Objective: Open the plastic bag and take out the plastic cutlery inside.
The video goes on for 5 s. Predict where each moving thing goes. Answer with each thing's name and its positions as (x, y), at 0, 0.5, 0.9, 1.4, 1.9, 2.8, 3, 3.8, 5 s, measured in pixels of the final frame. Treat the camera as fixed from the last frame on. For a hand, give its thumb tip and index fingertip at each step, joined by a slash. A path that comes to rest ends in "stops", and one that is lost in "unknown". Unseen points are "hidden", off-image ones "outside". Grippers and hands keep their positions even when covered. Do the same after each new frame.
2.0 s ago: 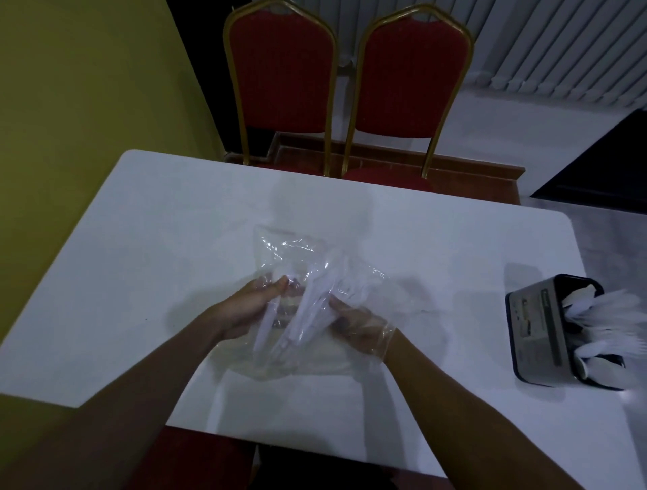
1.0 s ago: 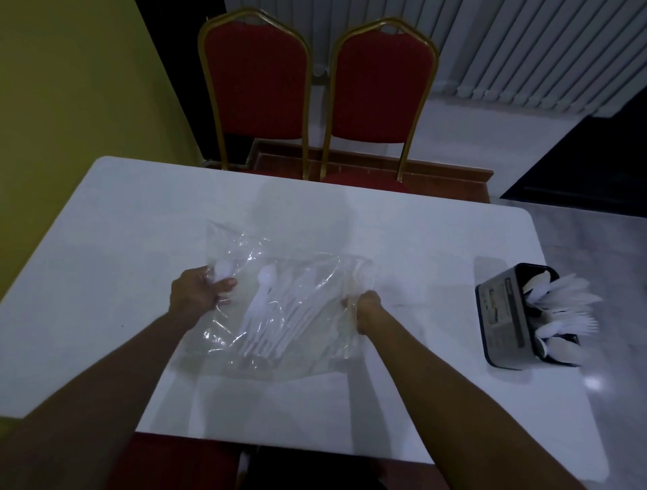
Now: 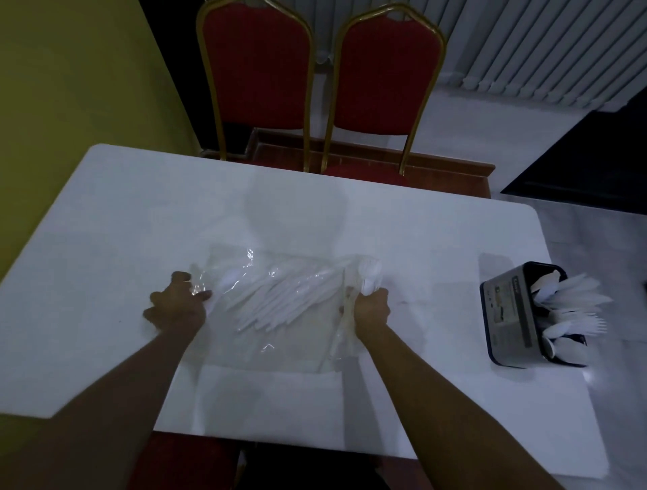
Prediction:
clear plastic bag: (278, 310) (282, 309) (282, 307) (285, 309) (288, 312) (280, 288) (283, 298) (291, 309) (242, 314)
bunch of white plastic forks: (359, 298) (354, 303) (357, 296) (388, 300) (406, 312) stops
bunch of mixed white plastic cutlery: (281, 295) (284, 295) (284, 295) (284, 295) (284, 295) (288, 277) (313, 292) (313, 294) (364, 301)
left hand: (207, 294)/(192, 282) (272, 336)/(238, 303) (267, 360)/(243, 311) (259, 373)/(241, 316) (258, 318)/(234, 299) (205, 217)/(205, 236) (240, 251)/(230, 245) (257, 274)/(262, 278) (184, 264)/(188, 266)
right hand: (350, 286)/(368, 295) (323, 306)/(359, 291) (338, 290)/(364, 289) (369, 302)/(390, 293) (389, 311)/(424, 303) (363, 310)/(353, 298) (347, 305)/(344, 309) (312, 283)/(311, 291) (352, 306)/(396, 294)

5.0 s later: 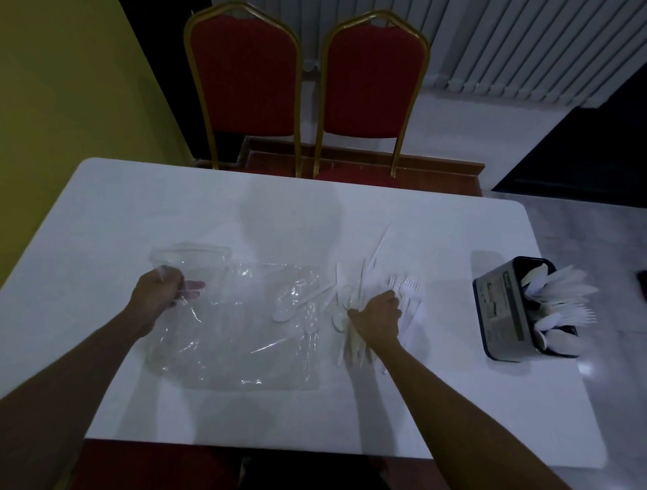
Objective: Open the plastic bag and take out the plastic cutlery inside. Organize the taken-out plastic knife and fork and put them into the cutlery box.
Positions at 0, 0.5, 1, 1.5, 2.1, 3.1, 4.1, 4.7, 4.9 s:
clear plastic bag: (238, 321) (221, 316) (191, 311) (187, 308) (181, 309) stops
bunch of white plastic knives: hidden hidden hidden hidden hidden hidden (323, 293) (323, 292) (307, 281)
bunch of white plastic knives: hidden hidden hidden hidden (371, 246) (366, 290) (366, 303) (370, 288) (356, 290)
left hand: (178, 273)/(182, 276) (152, 280)/(128, 272) (256, 321)/(245, 292) (289, 304)/(288, 301) (321, 320)/(315, 312) (353, 347)/(334, 338) (322, 279)/(320, 282) (322, 297)/(319, 300) (311, 282)/(313, 279)
right hand: (347, 308)/(390, 294) (332, 300)/(317, 282) (351, 319)/(344, 309) (333, 287)/(349, 286) (368, 252)/(373, 260) (364, 299)/(373, 300) (368, 299)/(375, 306) (368, 294)/(372, 298) (348, 303)/(359, 312)

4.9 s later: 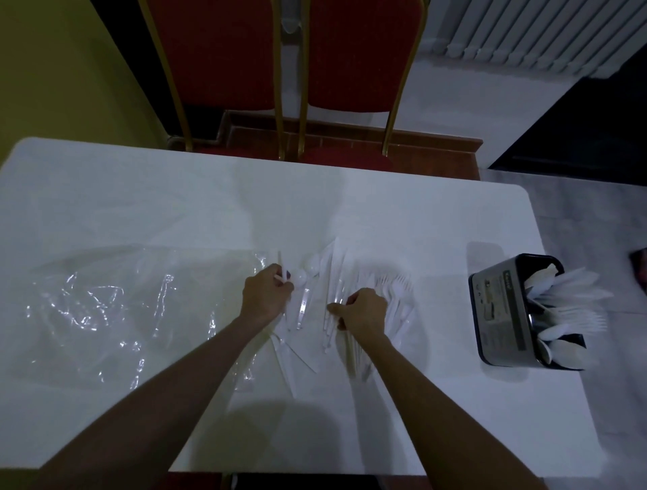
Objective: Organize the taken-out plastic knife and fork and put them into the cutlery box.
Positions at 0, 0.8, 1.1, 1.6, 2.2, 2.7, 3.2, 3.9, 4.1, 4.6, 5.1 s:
bunch of white plastic knives: (283, 283) (310, 286) (297, 299) (307, 299) (322, 290) (313, 280) (456, 202) (550, 255) (549, 274) (561, 283) (557, 288)
bunch of white plastic knives: (340, 291) (339, 282) (349, 283) (371, 278) (382, 273) (386, 269) outside (593, 263) (588, 273) (594, 286) (599, 283)
left hand: (288, 284)/(290, 280) (316, 302)/(304, 303) (304, 300)/(295, 307) (314, 299)/(311, 308) (330, 304)/(318, 294) (326, 291)/(320, 295) (481, 229)/(474, 224) (573, 273)/(550, 277) (553, 292)/(542, 293) (557, 297)/(556, 284) (550, 295)/(561, 277)
right hand: (330, 306)/(343, 316) (326, 303)/(340, 306) (345, 300)/(353, 312) (361, 298)/(370, 302) (365, 300)/(373, 299) (367, 294)/(379, 302) (581, 259)/(590, 254) (569, 297)/(601, 302) (573, 303)/(579, 295) (581, 301)/(591, 293) (600, 293)/(617, 264)

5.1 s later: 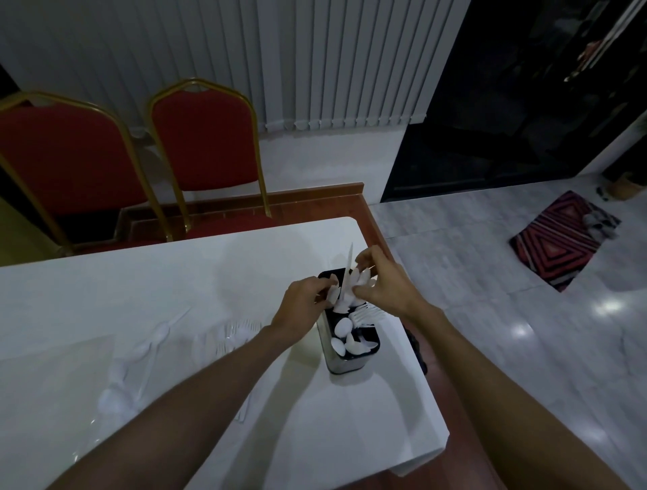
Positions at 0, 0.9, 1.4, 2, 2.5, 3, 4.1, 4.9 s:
white plastic spoon: hidden (153, 345) (153, 345) (162, 330) (188, 301) (159, 331) stops
few white plastic knives: hidden hidden hidden hidden hidden (194, 379) (158, 378) (154, 389)
left hand: (329, 300)/(335, 284) (249, 304)/(259, 292) (92, 381)/(100, 371) (118, 384)/(94, 396) (115, 380)/(101, 388) (211, 382)/(191, 387) (163, 391)/(154, 393) (166, 402)/(155, 411)
right hand: (354, 288)/(358, 263) (293, 260)/(285, 250) (179, 328)/(169, 320) (197, 327)/(201, 324) (201, 323)/(204, 320) (228, 334)/(230, 335) (211, 365)/(218, 375) (214, 372)/(224, 362)

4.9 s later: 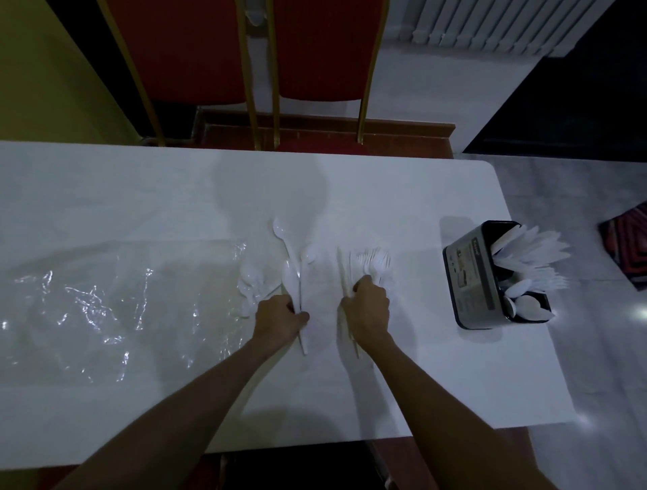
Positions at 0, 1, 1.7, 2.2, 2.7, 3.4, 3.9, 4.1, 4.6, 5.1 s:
few white plastic knives: (295, 301) (287, 297) (283, 295) (332, 245) (516, 187) (520, 228) (516, 242) (519, 243) (519, 240) (530, 238)
few white plastic knives: (346, 293) (354, 270) (337, 290) (402, 243) (638, 214) (561, 227) (553, 237) (573, 235) (567, 238) (571, 240)
left hand: (306, 316)/(297, 322) (297, 308)/(290, 312) (294, 302)/(286, 313) (340, 258)/(337, 251) (533, 216)/(527, 214) (527, 240)/(511, 238) (525, 247)/(508, 243) (528, 257)/(513, 255) (522, 246)/(506, 239) (539, 242)/(523, 240)
right hand: (348, 298)/(356, 291) (354, 281)/(357, 284) (323, 307)/(334, 306) (375, 264)/(381, 251) (585, 231)/(603, 228) (534, 245)/(553, 251) (532, 259)/(541, 254) (548, 256)/(561, 243) (543, 260)/(557, 248) (557, 246)/(559, 241)

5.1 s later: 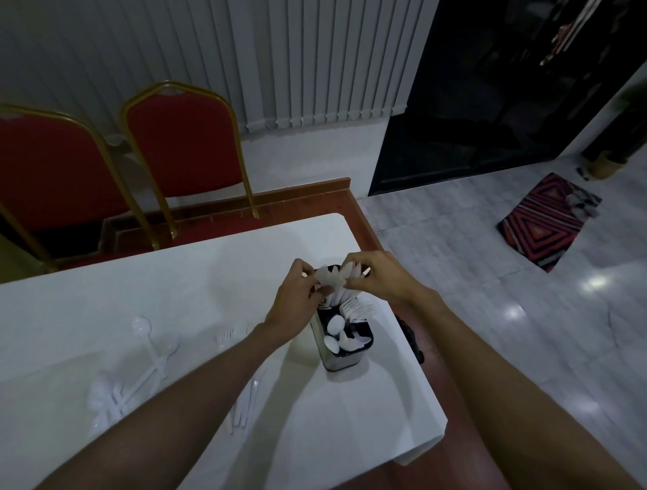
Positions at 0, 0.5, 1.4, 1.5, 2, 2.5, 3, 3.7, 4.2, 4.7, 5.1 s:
bunch of white plastic forks: (240, 374) (240, 374) (240, 374) (240, 374) (240, 374) (240, 374) (236, 368) (194, 372) (195, 370) (204, 361) (211, 356)
few white plastic knives: (348, 276) (346, 279) (340, 284) (340, 283) (338, 285) hidden hidden hidden hidden hidden hidden
left hand: (329, 284)/(322, 284) (326, 291)/(317, 284) (321, 283)/(322, 284) (321, 282)/(323, 281) (313, 304)/(319, 289) (236, 311)/(244, 300) (226, 419)/(234, 373) (171, 389)/(168, 394) (167, 390)/(164, 396) (195, 375)/(189, 359) (229, 391)/(220, 395)
right hand: (342, 283)/(342, 278) (339, 289)/(339, 275) (339, 268)/(337, 267) (339, 269)/(337, 267) (337, 265)/(329, 261) (298, 266)/(293, 256) (245, 391)/(263, 389) (251, 364)/(258, 363) (223, 373)/(237, 371) (258, 355)/(267, 348) (242, 363)/(253, 372)

